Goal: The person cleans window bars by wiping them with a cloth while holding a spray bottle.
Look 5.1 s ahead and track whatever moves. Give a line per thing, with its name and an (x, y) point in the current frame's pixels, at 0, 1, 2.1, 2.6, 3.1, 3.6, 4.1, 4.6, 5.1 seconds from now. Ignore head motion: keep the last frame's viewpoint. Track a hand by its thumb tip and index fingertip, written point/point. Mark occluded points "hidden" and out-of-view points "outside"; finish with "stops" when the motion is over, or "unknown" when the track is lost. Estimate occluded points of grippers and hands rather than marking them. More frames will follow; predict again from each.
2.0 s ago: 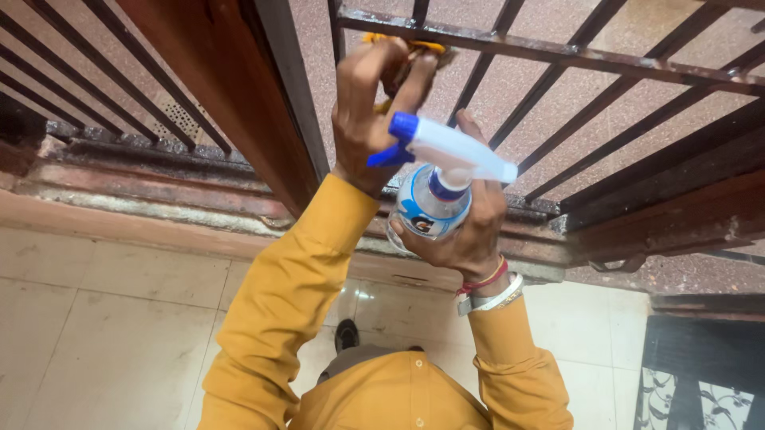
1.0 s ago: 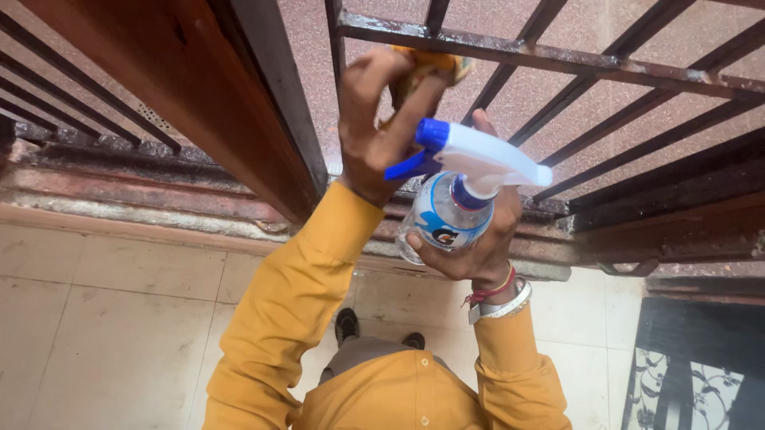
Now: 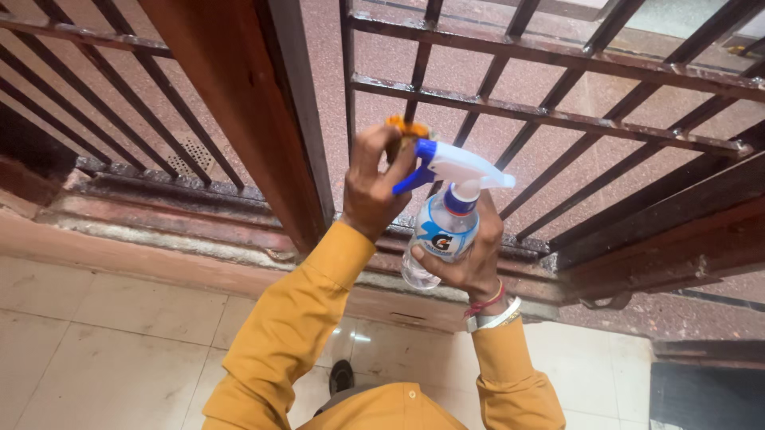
clear spray bottle with blue and white trigger: (448, 223) (452, 190) (451, 182) stops
orange cleaning cloth: (405, 133) (409, 133) (399, 138) (355, 114) (332, 188) (365, 131) (368, 125) (372, 116) (344, 126)
left hand: (416, 154)/(417, 134) (404, 156)/(422, 135) (409, 158)/(409, 145) (358, 128)/(358, 107) (355, 207)/(346, 200) (359, 152)/(365, 135) (361, 219)/(363, 201) (372, 133)/(374, 117) (368, 138)/(371, 131)
right hand: (411, 244)/(441, 191) (416, 213)/(447, 148) (423, 214)/(447, 141) (423, 213)/(444, 142) (415, 207)/(453, 127) (422, 203)/(457, 126) (417, 201)/(454, 126) (423, 199)/(456, 128) (423, 202)/(445, 137)

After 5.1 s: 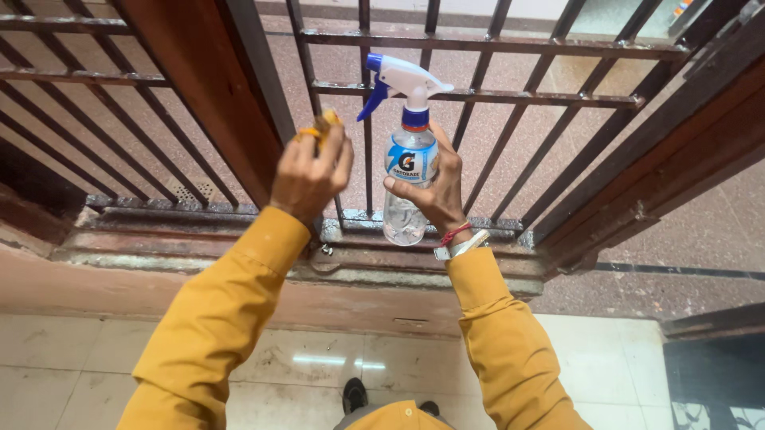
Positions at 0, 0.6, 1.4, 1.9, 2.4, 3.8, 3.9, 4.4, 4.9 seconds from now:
clear spray bottle with blue and white trigger: (411, 156) (410, 157) (373, 188) (367, 183) (373, 184) (386, 175) stops
orange cleaning cloth: (319, 127) (347, 175) (335, 163) (329, 156) (340, 144) (314, 125) (328, 133) (352, 143) (335, 175)
left hand: (340, 135)/(342, 129) (340, 193)/(334, 181) (345, 160)/(354, 143) (335, 176)/(335, 164) (336, 156)/(338, 150) (333, 138)/(335, 133) (338, 148)/(341, 140) (342, 167)/(354, 152) (347, 184)/(346, 179)
right hand: (388, 178)/(403, 127) (385, 180)/(404, 127) (351, 210)/(367, 161) (351, 204)/(367, 163) (355, 205)/(371, 160) (364, 198)/(382, 156) stops

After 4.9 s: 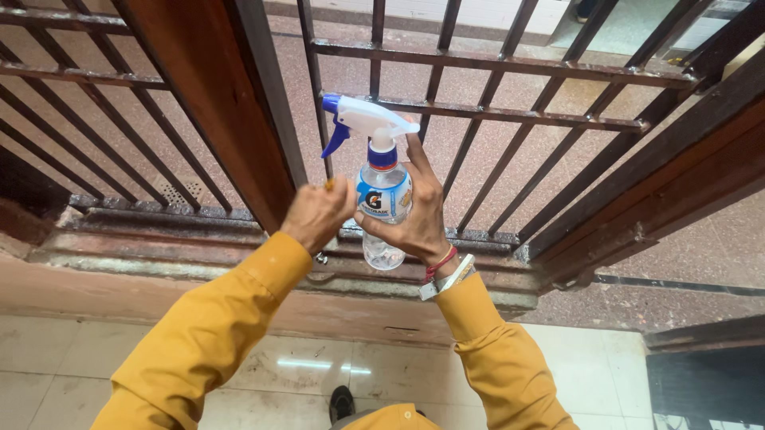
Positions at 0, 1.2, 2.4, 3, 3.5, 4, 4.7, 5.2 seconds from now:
clear spray bottle with blue and white trigger: (382, 191) (383, 190) (386, 194) (386, 193) (391, 195) (402, 197) stops
orange cleaning cloth: (330, 185) (346, 163) hidden (335, 142) (336, 180) (340, 141) (336, 138) hidden
left hand: (341, 195)/(340, 189) (336, 178)/(340, 157) (341, 133)/(324, 132) (348, 153)/(337, 149) (338, 203)/(339, 203) (353, 137)/(347, 118) (360, 135)/(341, 120) (352, 134)/(351, 118)
right hand: (359, 212)/(379, 169) (360, 213)/(377, 168) (365, 215)/(383, 178) (366, 215)/(379, 173) (374, 219)/(381, 172) stops

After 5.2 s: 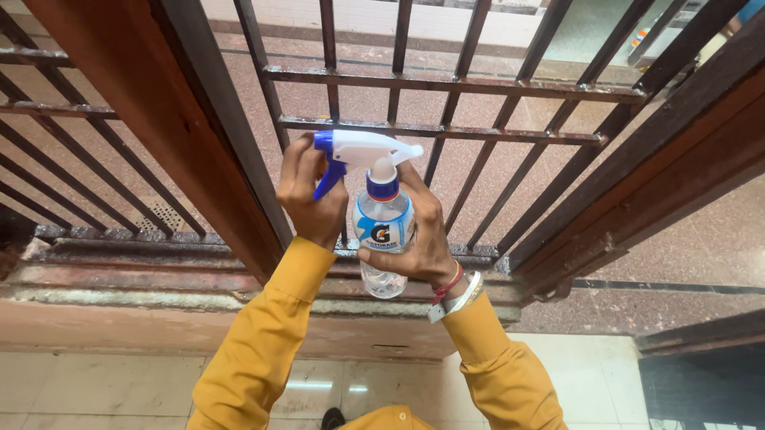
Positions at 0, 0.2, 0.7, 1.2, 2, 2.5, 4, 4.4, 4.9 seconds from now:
clear spray bottle with blue and white trigger: (382, 221) (383, 221) (385, 221) (384, 224) (383, 223) (383, 223) (393, 230) stops
orange cleaning cloth: hidden hidden hidden (324, 138) (319, 144) (315, 138) (346, 167) (344, 151) (352, 166)
left hand: (330, 157)/(327, 141) (331, 161)/(324, 145) (348, 176)/(345, 164) (350, 168)/(338, 155) (340, 174)/(339, 153) (333, 174)/(331, 150) (351, 184)/(352, 165) (352, 175)/(349, 152) (364, 187)/(364, 171)
right hand: (358, 250)/(367, 196) (361, 251)/(368, 194) (364, 251)/(369, 199) (361, 251)/(370, 201) (359, 252)/(368, 201) (359, 252)/(370, 206) (370, 254)/(387, 205) (369, 259)/(386, 208) (372, 264)/(384, 212)

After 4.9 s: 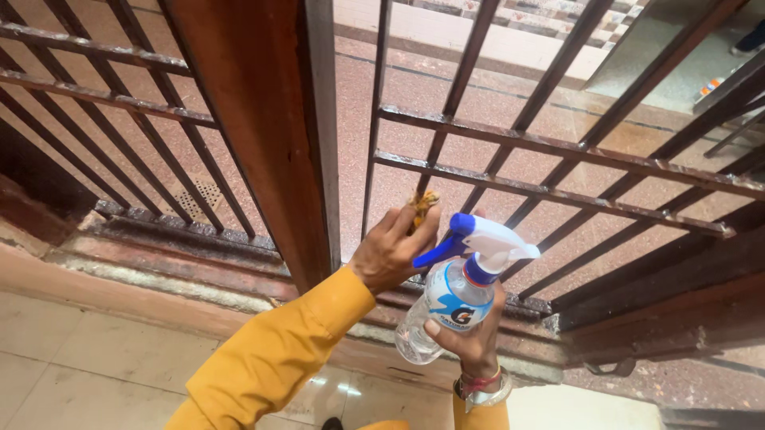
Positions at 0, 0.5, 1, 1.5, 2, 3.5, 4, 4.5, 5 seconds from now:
orange cleaning cloth: (422, 209) (421, 216) (398, 204) (409, 201) (417, 201) (412, 232) (412, 234) (412, 227) (411, 220)
left hand: (430, 232)/(434, 217) (424, 253)/(434, 224) (407, 230)/(421, 204) (411, 224)/(408, 191) (423, 225)/(416, 193) (415, 252)/(422, 232) (412, 246)/(421, 232) (407, 264)/(408, 255) (408, 237)/(406, 207)
right hand: (433, 324)/(449, 265) (432, 324)/(455, 254) (431, 322)/(459, 247) (430, 322)/(458, 244) (428, 321)/(455, 245) (429, 318)/(447, 250) (429, 319)/(453, 242) stops

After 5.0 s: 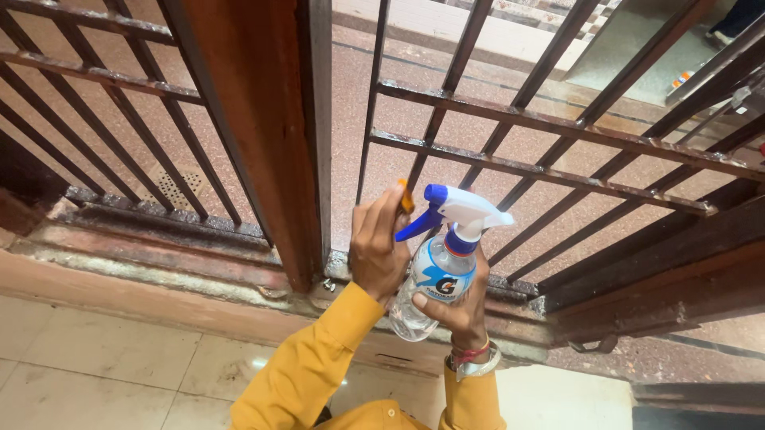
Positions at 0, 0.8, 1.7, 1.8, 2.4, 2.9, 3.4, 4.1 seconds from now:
clear spray bottle with blue and white trigger: (443, 269) (445, 269) (446, 263) (454, 256) (458, 237) (458, 259) (446, 253) (435, 225)
orange cleaning cloth: (404, 199) (406, 193) (399, 198) (399, 202) (400, 209) (399, 209) (399, 206) (403, 184)
right hand: (420, 297)/(445, 224) (423, 296)/(446, 218) (407, 271)/(460, 217) (409, 257)/(468, 219) (415, 226)/(477, 221) (428, 256)/(482, 237) (413, 252)/(468, 222) (398, 225)/(449, 191)

